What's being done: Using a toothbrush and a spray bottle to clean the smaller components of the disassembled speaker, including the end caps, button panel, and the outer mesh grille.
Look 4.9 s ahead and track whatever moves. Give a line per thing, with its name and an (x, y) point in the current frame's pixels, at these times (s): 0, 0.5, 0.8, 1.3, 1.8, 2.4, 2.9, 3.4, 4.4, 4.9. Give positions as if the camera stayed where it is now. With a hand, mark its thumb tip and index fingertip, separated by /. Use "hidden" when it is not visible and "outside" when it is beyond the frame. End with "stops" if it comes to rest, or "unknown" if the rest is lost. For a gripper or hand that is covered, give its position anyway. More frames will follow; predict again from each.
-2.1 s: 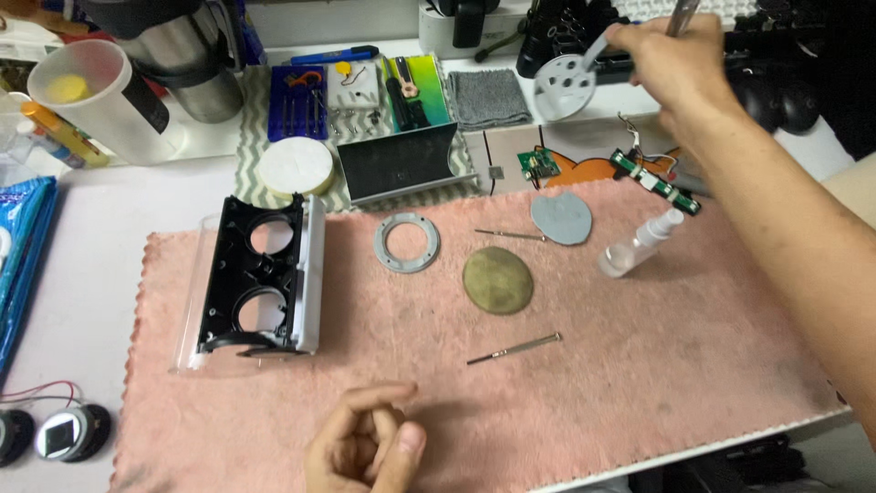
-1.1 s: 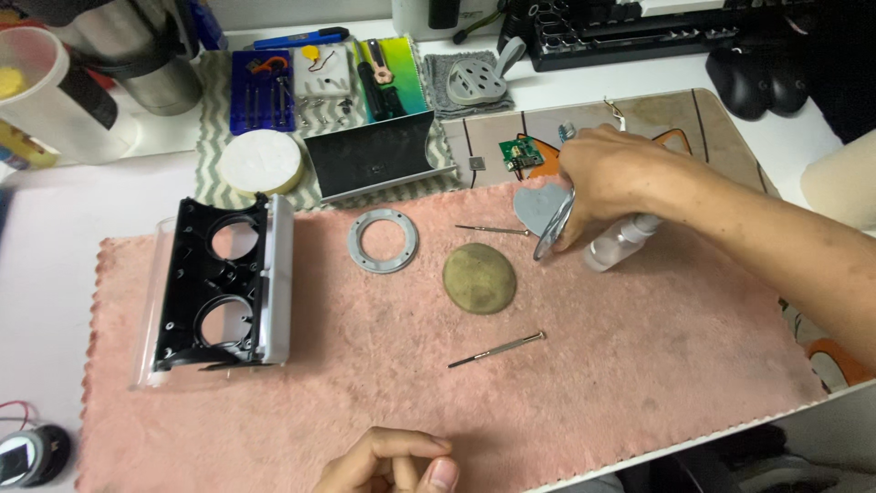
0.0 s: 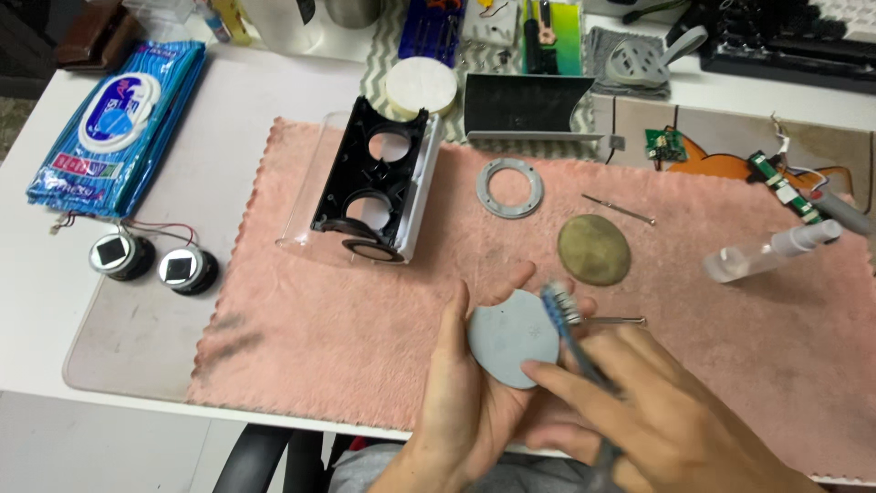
blue and gray toothbrush: (597, 383) (646, 414) (615, 433) (615, 427) (618, 429) (626, 439) (650, 436) (631, 454) (613, 444) (603, 437)
round gray button panel: (513, 338) (516, 344) (502, 344) (498, 357) (508, 359) (511, 364) (493, 367) (490, 347) (496, 351) (501, 349)
left hand: (460, 287)/(537, 275) (456, 306)/(526, 282) (451, 318)/(507, 285) (444, 325)/(510, 285) (432, 320)/(521, 288) (431, 320)/(530, 291) (421, 308)/(526, 292) (407, 318)/(475, 251) (412, 328)/(491, 293) (415, 332)/(495, 268)
right hand: (543, 436)/(536, 372) (576, 395)/(579, 365) (559, 400)/(562, 380) (535, 391)/(526, 378) (552, 379)/(547, 377) (567, 387)/(561, 382) (569, 420)/(566, 420) (575, 405)/(568, 396) (541, 418)/(536, 429) (521, 391)/(532, 407)

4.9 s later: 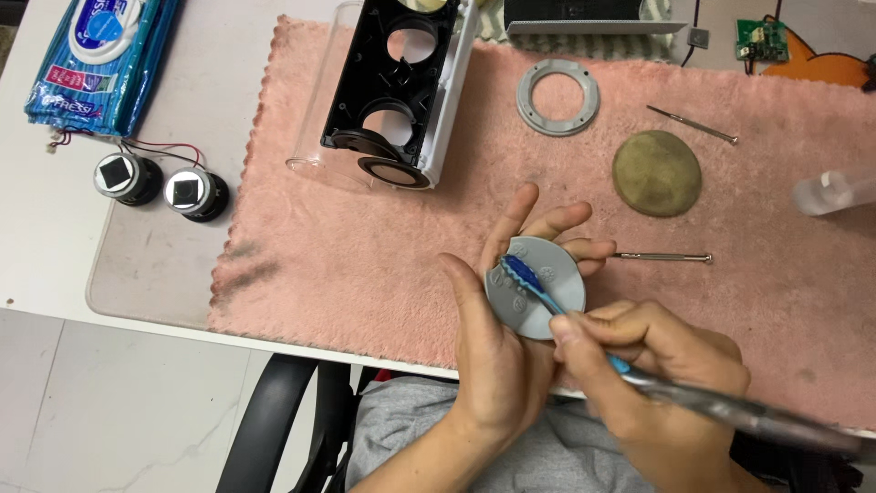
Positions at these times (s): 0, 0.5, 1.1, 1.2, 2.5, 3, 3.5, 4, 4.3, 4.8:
blue and gray toothbrush: (654, 385) (606, 416) (632, 409) (633, 417) (688, 392) (627, 402) (628, 418) (694, 418) (724, 400) (736, 310)
round gray button panel: (535, 286) (525, 288) (547, 303) (531, 298) (533, 302) (542, 285) (538, 282) (522, 266) (524, 264) (554, 259)
left hand: (439, 265)/(534, 194) (429, 257)/(512, 192) (457, 254)/(555, 212) (460, 240)/(534, 205) (478, 232)/(570, 216) (461, 245)/(566, 214) (454, 242)/(565, 212) (433, 236)/(543, 207) (438, 236)/(548, 215) (461, 228)/(576, 190)
right hand: (559, 333)/(570, 349) (538, 369)/(552, 396) (569, 359)/(589, 386) (567, 365)/(596, 405) (613, 351)/(631, 358) (569, 338)/(590, 358) (584, 361)/(591, 368) (646, 368)/(646, 395) (653, 359)/(670, 392) (689, 271)/(618, 250)

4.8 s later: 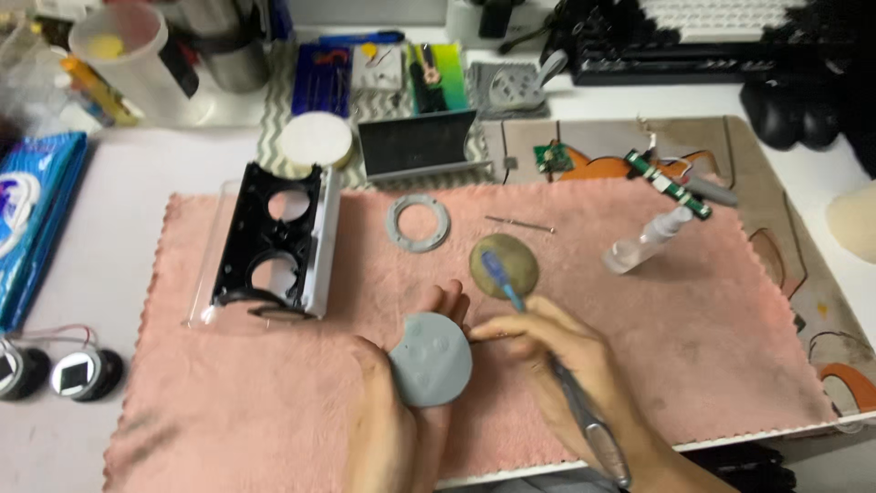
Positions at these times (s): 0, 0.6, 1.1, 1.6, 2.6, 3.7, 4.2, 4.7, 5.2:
blue and gray toothbrush: (558, 370) (602, 110) (562, 89) (644, 270) (614, 374) (570, 405) (586, 402) (604, 425) (594, 376)
round gray button panel: (431, 359) (523, 130) (511, 72) (520, 79) (520, 79) hidden hidden hidden hidden
gray plastic ring: (418, 222) (418, 222) (418, 222) (423, 226) (433, 327) (431, 355) (424, 376) (441, 415) (448, 430)
left hand: (349, 351)/(441, 296) (418, 328)/(423, 273) (390, 326)/(390, 316) (452, 246)/(406, 192) (438, 327)/(414, 256) (366, 315)/(438, 299) (376, 312)/(460, 327) (422, 337)/(500, 395) (449, 361)/(505, 432)
right hand: (513, 350)/(477, 340) (546, 134)/(552, 126) (523, 96)/(532, 86) (621, 236)/(552, 244) (540, 368)/(528, 361) (503, 389)/(500, 376) (517, 393)/(517, 387) (541, 420)/(530, 425) (539, 438)/(522, 423)

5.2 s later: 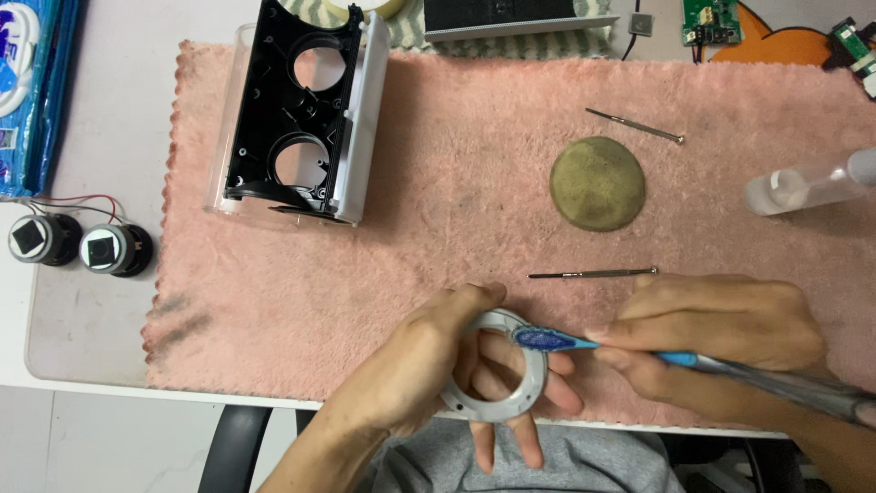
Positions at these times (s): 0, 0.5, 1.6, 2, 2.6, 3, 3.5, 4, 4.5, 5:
blue and gray toothbrush: (705, 363) (714, 368) (640, 397) (641, 375) (629, 430) (692, 338) (681, 386) (749, 395) (581, 400) (568, 424)
gray plastic ring: (491, 364) (507, 313) (503, 315) (499, 306) (494, 289) (504, 341) (475, 313) (483, 299) (500, 295) (469, 273)
left hand: (507, 298)/(561, 392) (473, 259)/(581, 289) (402, 260)/(564, 251) (403, 250)/(536, 226) (392, 251)/(529, 223) (482, 260)/(586, 312) (444, 269)/(545, 263) (465, 237)/(484, 263) (440, 239)/(527, 241) (379, 243)/(478, 224)
right hand: (606, 415)/(587, 392) (609, 317)/(611, 296) (550, 347)/(531, 327) (552, 315)/(543, 304) (545, 381)/(530, 358) (608, 333)/(568, 325) (594, 372)/(581, 345) (666, 348)/(657, 330) (506, 338)/(504, 323) (493, 361)/(488, 349)

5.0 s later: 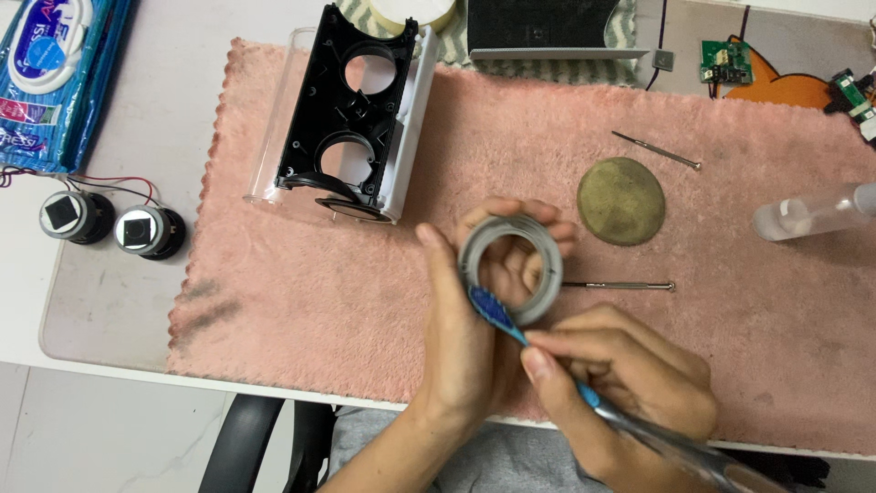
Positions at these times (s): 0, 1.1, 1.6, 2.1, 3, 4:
blue and gray toothbrush: (609, 414) (630, 418) (682, 379) (695, 394) (803, 359) (746, 312)
gray plastic ring: (509, 270) (491, 283) (496, 296) (504, 391) (570, 251) outside
left hand: (424, 236)/(520, 224) (397, 240)/(503, 229) (416, 240)/(530, 252) (547, 280)/(573, 418) (604, 185)/(647, 192) outside
right hand: (534, 352)/(529, 341) (574, 364)/(571, 353) (592, 370)/(580, 355) (604, 377)/(591, 360) (706, 296)/(702, 294) (702, 283)/(699, 290)

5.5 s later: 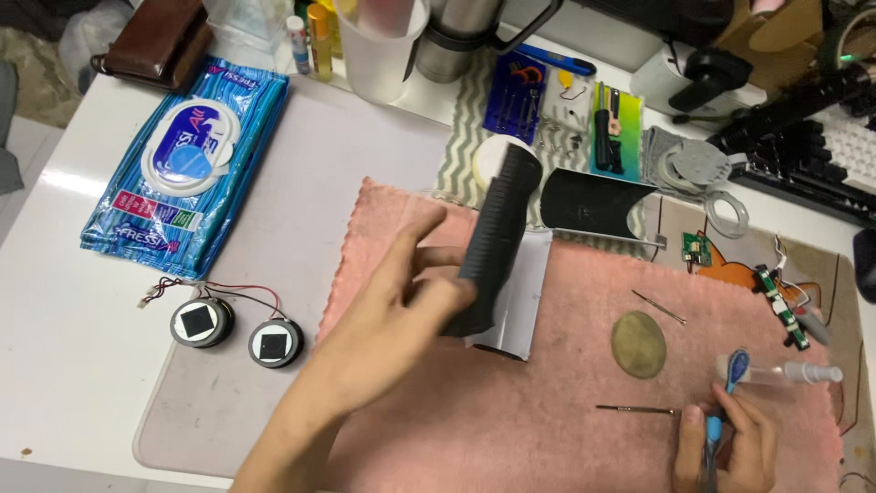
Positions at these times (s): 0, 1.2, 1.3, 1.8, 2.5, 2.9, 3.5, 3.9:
blue and gray toothbrush: (714, 431) (812, 489) outside outside (732, 474) (734, 489) outside (777, 469)
black plastic speaker frame: (493, 244) (628, 452) (626, 454) (599, 451) (605, 445) (602, 443) (591, 454) (592, 444)
left hand: (468, 297)/(458, 220) (662, 445)/(639, 394) (656, 447)/(635, 401) (617, 440)/(608, 404) (613, 439)/(597, 392) (610, 428)/(600, 390) (563, 406)/(632, 473) (579, 395)/(625, 453)
right hand: (693, 409)/(717, 392) (729, 441)/(731, 431) (723, 445)/(725, 437) (675, 446)/(680, 457) (657, 433)/(667, 452) (656, 446)/(660, 457) (677, 456)/(685, 475) (690, 451)/(695, 465)

